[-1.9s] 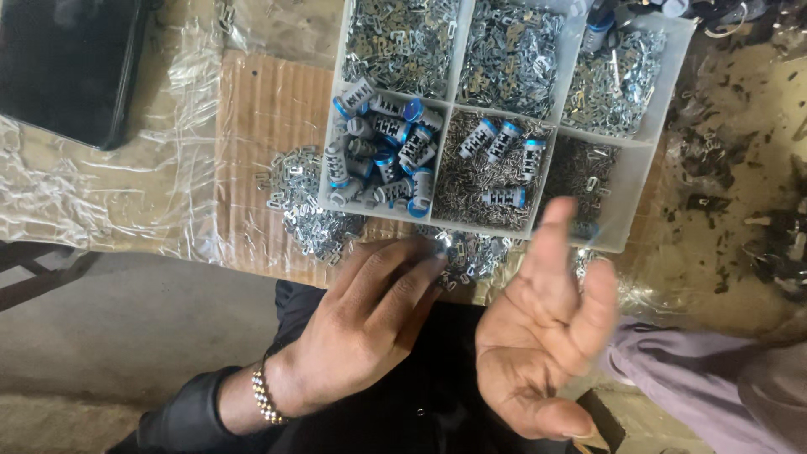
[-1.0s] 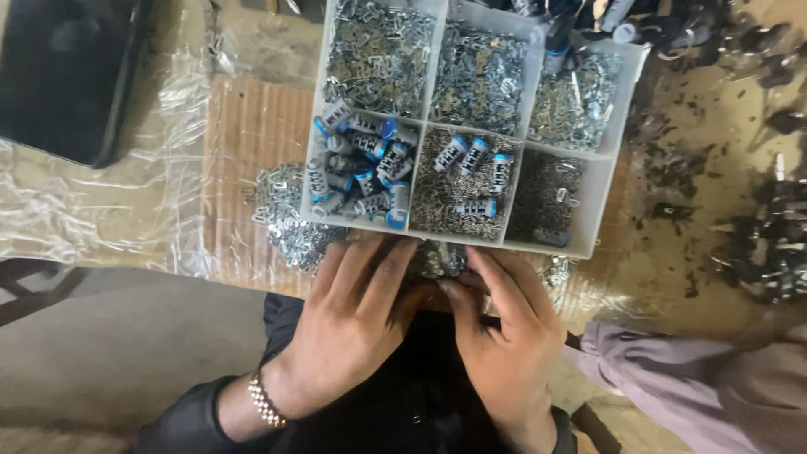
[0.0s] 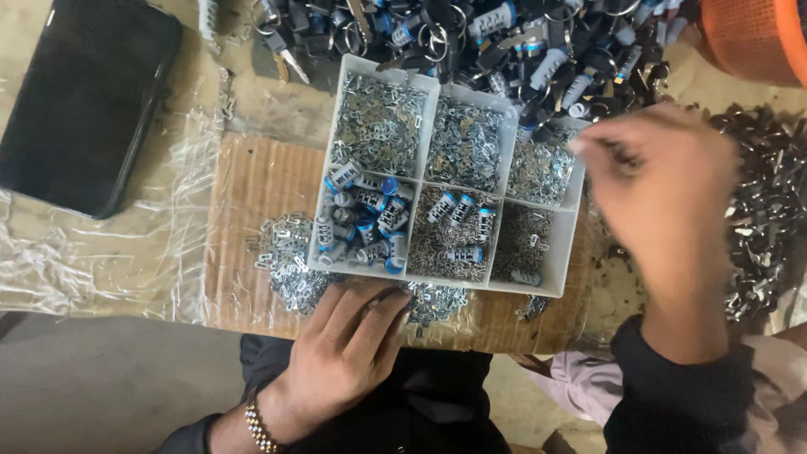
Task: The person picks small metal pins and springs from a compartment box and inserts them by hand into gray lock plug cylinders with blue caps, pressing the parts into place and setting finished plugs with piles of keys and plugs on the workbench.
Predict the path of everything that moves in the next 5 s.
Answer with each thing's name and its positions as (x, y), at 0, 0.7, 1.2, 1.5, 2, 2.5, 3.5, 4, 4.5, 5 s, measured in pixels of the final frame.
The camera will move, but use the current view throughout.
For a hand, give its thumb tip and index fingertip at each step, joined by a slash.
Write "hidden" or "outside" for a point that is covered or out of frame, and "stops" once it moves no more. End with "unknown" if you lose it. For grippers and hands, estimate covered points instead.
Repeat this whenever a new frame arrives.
handful of small metal wafers: hidden hidden hidden hidden hidden hidden hidden (547, 155) (619, 148) (618, 138)
left hand: (396, 314)/(402, 292) (395, 319)/(406, 295) (391, 319)/(404, 296) (385, 318)/(394, 302) (373, 309)/(383, 298) (380, 312)/(396, 299) (384, 324)/(401, 302) (382, 321)/(399, 302) (380, 319)/(396, 303) (377, 312)/(393, 301)
right hand: (579, 143)/(580, 133) (633, 106)/(632, 100) (630, 96)/(640, 74) (527, 185)/(531, 145) (500, 179)/(513, 148) (501, 173)/(511, 159) (503, 152)/(519, 173) (521, 131)/(531, 164) (663, 77)/(647, 133) (680, 70)/(649, 125)

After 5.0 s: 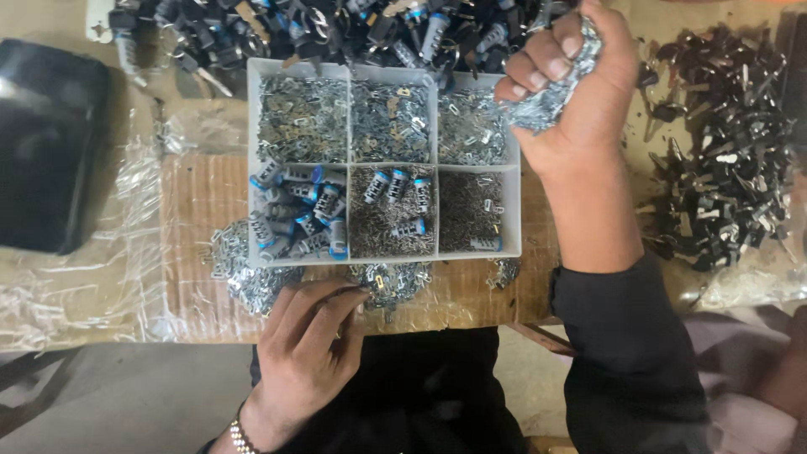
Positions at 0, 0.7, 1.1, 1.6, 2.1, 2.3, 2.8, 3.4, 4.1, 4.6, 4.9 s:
handful of small metal wafers: (555, 88) (540, 89) (534, 89) (512, 90) (587, 167) (576, 272) (530, 289) (515, 286) (502, 282) stops
left hand: (349, 306)/(358, 291) (351, 310)/(360, 292) (358, 327)/(364, 312) (428, 361)/(444, 343) (457, 324)/(463, 292) (481, 318)/(481, 275) (484, 315)/(495, 264) (472, 330)/(479, 273) (462, 347)/(476, 289) (460, 343)/(477, 299) (464, 346)/(478, 302)
right hand: (594, 5)/(580, 67) outside/(562, 43) (580, 8)/(562, 44) (569, 6)/(544, 51) (645, 83)/(638, 141) (642, 205)/(624, 247) (608, 270)/(570, 287) (618, 277)/(583, 290) (664, 268)/(637, 301) (677, 252)/(661, 270) (642, 94)/(594, 103)

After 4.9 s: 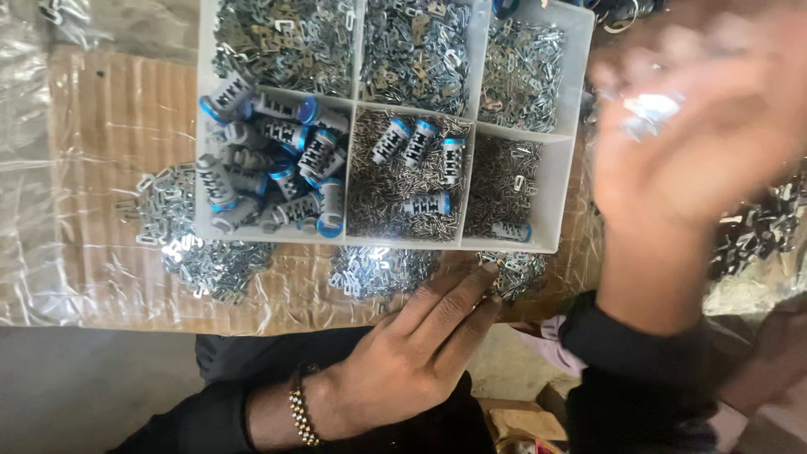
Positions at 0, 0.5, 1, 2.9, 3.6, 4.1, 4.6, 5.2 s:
gray lock plug with blue cap: (427, 203) (427, 203) (427, 203) (512, 372) (488, 393) (513, 361) (644, 340) (596, 267)
black-headed keys on a ring: hidden hidden hidden hidden hidden (486, 201) (569, 309) (542, 290)
left hand: (460, 343)/(486, 296) (469, 345)/(492, 303) (472, 349)/(491, 303) (755, 186)/(745, 166) unknown
right hand: (754, 62)/(683, 65) (528, 88)/(514, 5) (457, 174)/(451, 146) (523, 381)/(519, 365) (500, 402)/(495, 385) (527, 368)/(527, 348) (664, 359)/(671, 339) (607, 290)/(608, 278)

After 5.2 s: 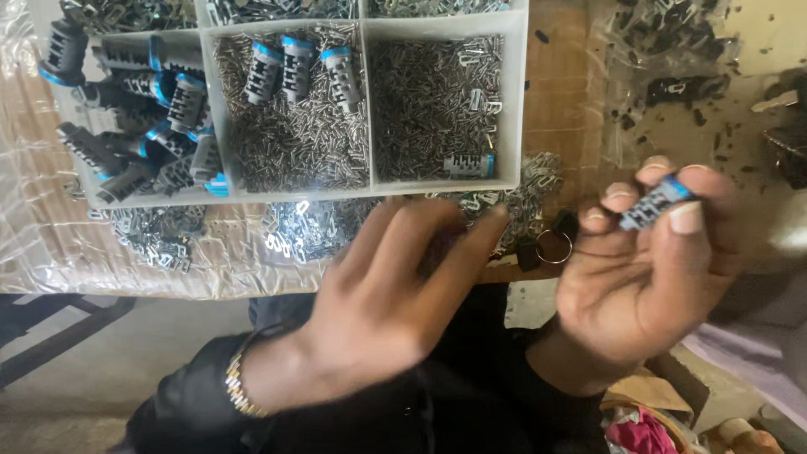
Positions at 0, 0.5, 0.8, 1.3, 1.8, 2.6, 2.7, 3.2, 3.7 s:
gray lock plug with blue cap: (656, 203) (492, 352) (480, 364) (494, 358) (437, 348) (407, 342) (411, 337) (407, 335) (402, 334)
left hand: (442, 276)/(480, 228) (214, 371)/(211, 363) (324, 351)/(325, 338) (396, 288)/(407, 265) (382, 366)/(374, 356) (273, 292)/(224, 238) (278, 293)/(225, 239) (255, 335)/(241, 316) (353, 351)/(334, 340)
right hand: (677, 233)/(677, 216) (515, 345)/(501, 325) (502, 375)/(494, 355) (479, 384)/(500, 345) (433, 366)/(445, 323) (420, 367)/(411, 310) (432, 352)/(421, 313) (410, 368)/(403, 310) (409, 356)/(410, 314)

